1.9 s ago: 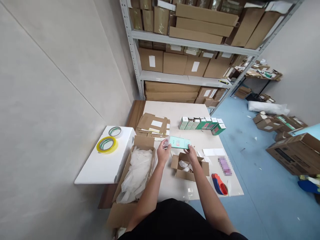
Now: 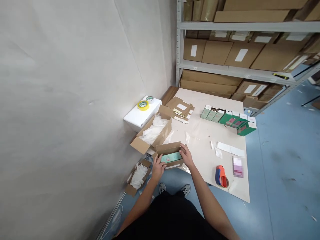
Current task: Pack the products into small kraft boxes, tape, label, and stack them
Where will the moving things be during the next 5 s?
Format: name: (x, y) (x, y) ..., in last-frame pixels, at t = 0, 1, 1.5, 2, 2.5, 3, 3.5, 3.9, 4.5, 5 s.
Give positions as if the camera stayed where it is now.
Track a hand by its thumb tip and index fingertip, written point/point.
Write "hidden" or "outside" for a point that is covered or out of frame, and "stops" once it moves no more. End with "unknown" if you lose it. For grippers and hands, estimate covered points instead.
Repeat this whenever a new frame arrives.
mint green product box: (171, 157) (161, 164) (172, 159) (191, 152) (194, 149) (194, 149) (194, 149) (194, 149) (194, 149) (195, 154)
small kraft box: (170, 156) (157, 164) (170, 158) (192, 151) (195, 149) (192, 150) (193, 150) (192, 150) (194, 149) (194, 155)
piece of white packing filler: hidden (152, 139) (165, 136) (190, 151) hidden hidden hidden hidden hidden hidden
left hand: (165, 164)/(166, 166) (152, 171)/(155, 173) (162, 164)/(165, 166) (185, 155)/(187, 157) (185, 150)/(187, 150) (183, 148)/(182, 141) (180, 154)/(186, 146) (181, 154)/(185, 149) (185, 144)/(188, 135) (187, 149)/(190, 145)
right hand: (180, 151)/(180, 144) (152, 139)/(151, 139) (168, 137)/(167, 136) (196, 152)/(197, 146) (209, 154)/(211, 149) (206, 161)/(214, 159) (199, 161)/(206, 156) (198, 165)/(201, 157) (203, 156)/(211, 157) (208, 157)/(215, 157)

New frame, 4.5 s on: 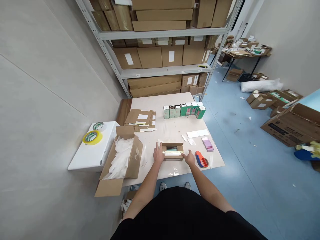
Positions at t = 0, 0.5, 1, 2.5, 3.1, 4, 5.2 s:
mint green product box: (172, 149) (175, 156) hidden hidden hidden hidden hidden
small kraft box: (173, 152) (175, 157) (177, 159) (174, 154) stops
orange and blue tape dispenser: (202, 160) (202, 160) (202, 160) (182, 146) (178, 152) (177, 151) (174, 152)
left hand: (163, 153)/(161, 142) (167, 156)/(167, 151) (177, 168)/(175, 158) (172, 160)/(175, 152) (169, 147)/(170, 142) (168, 146)/(169, 147) (155, 154)/(157, 154)
right hand: (183, 153)/(188, 150) (187, 152)/(192, 148) (187, 152)/(191, 146) (181, 151)/(184, 150) (176, 157)/(177, 152) (178, 150)/(181, 153) (174, 151)/(178, 152)

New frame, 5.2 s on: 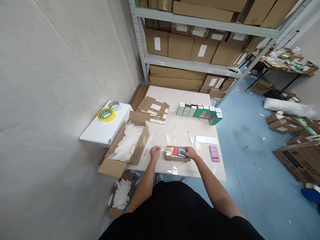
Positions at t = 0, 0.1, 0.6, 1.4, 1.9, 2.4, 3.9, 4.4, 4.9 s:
small kraft box: (177, 155) (177, 155) (177, 155) (179, 155) (178, 154) (179, 153) (167, 150) (171, 150) (175, 151)
orange and blue tape dispenser: (179, 152) (179, 151) (178, 152) (179, 152) (193, 153) (202, 155) (183, 148) (160, 149) (175, 149)
left hand: (160, 148)/(161, 148) (159, 150)/(161, 149) (165, 151)/(164, 151) (170, 161)/(173, 145) (171, 160)/(172, 146) (173, 159)/(171, 145) (168, 155)/(168, 140) unknown
right hand: (179, 151)/(183, 153) (179, 151)/(183, 153) (178, 151)/(182, 152) (177, 152)/(182, 151) (191, 153)/(196, 153) (200, 155)/(205, 156) (182, 146)/(188, 149) (159, 147)/(165, 150) (174, 146)/(180, 149)

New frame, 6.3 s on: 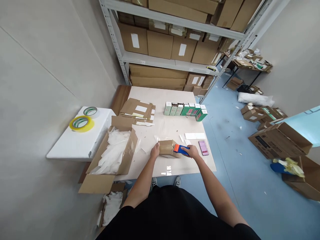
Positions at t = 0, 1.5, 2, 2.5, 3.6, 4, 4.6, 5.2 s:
small kraft box: (168, 149) (179, 151) (178, 152) (170, 149) (173, 149) (172, 148) (171, 148) (170, 148)
orange and blue tape dispenser: (182, 149) (198, 153) (201, 154) (186, 148) (178, 145) (194, 147) (194, 153) (193, 153)
left hand: (159, 142)/(160, 142) (172, 146)/(170, 145) (171, 146)/(169, 145) (161, 144)/(157, 143) (168, 141)/(166, 140) stops
right hand: (182, 147)/(187, 152) (198, 150)/(203, 153) (201, 151)/(206, 154) (187, 146)/(192, 150) (177, 144)/(183, 145) (193, 144)/(199, 147) (195, 154)/(196, 154) (197, 156)/(195, 152)

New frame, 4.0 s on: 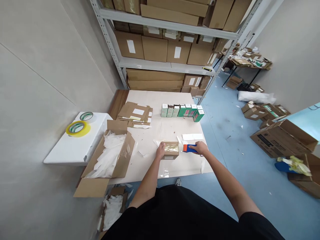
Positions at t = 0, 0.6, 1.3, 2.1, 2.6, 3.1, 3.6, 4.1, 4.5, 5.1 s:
small kraft box: (170, 150) (169, 150) (167, 150) (170, 150) (165, 145) stops
left hand: (164, 143)/(162, 142) (163, 143)/(162, 142) (163, 143)/(162, 142) (164, 143)/(164, 141) (161, 141)/(161, 139) (181, 137)/(181, 134) (190, 143)/(188, 139) (189, 145)/(189, 141) (188, 146)/(189, 142) (190, 146)/(191, 143)
right hand: (189, 146)/(195, 149) (192, 155)/(193, 156) (194, 157)/(193, 153) (176, 144)/(175, 146) (177, 141)/(178, 139) (194, 134)/(194, 131) (200, 136)/(201, 135) (203, 138)/(202, 137) (201, 138)/(203, 136) (204, 136)/(204, 136)

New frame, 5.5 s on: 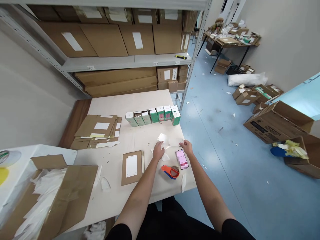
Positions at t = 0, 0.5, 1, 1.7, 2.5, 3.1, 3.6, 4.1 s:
strip of white labels: (169, 142) (167, 149) (158, 155) (158, 156) (165, 158) stops
single white label: hidden hidden hidden hidden (139, 154) (142, 155) (146, 165) (142, 163)
left hand: (163, 149)/(163, 142) (162, 149)/(164, 147) (158, 152)/(156, 151) (151, 148)/(153, 145) (144, 164)/(144, 156) (149, 164)/(143, 153) (143, 162)/(148, 160) (135, 167)/(139, 165)
right hand: (179, 143)/(183, 145) (176, 147)/(177, 148) (173, 150)/(175, 153) (167, 154)/(168, 150) (154, 164)/(153, 165) (154, 166)/(154, 166) (153, 167)/(152, 167) (153, 164)/(155, 165)

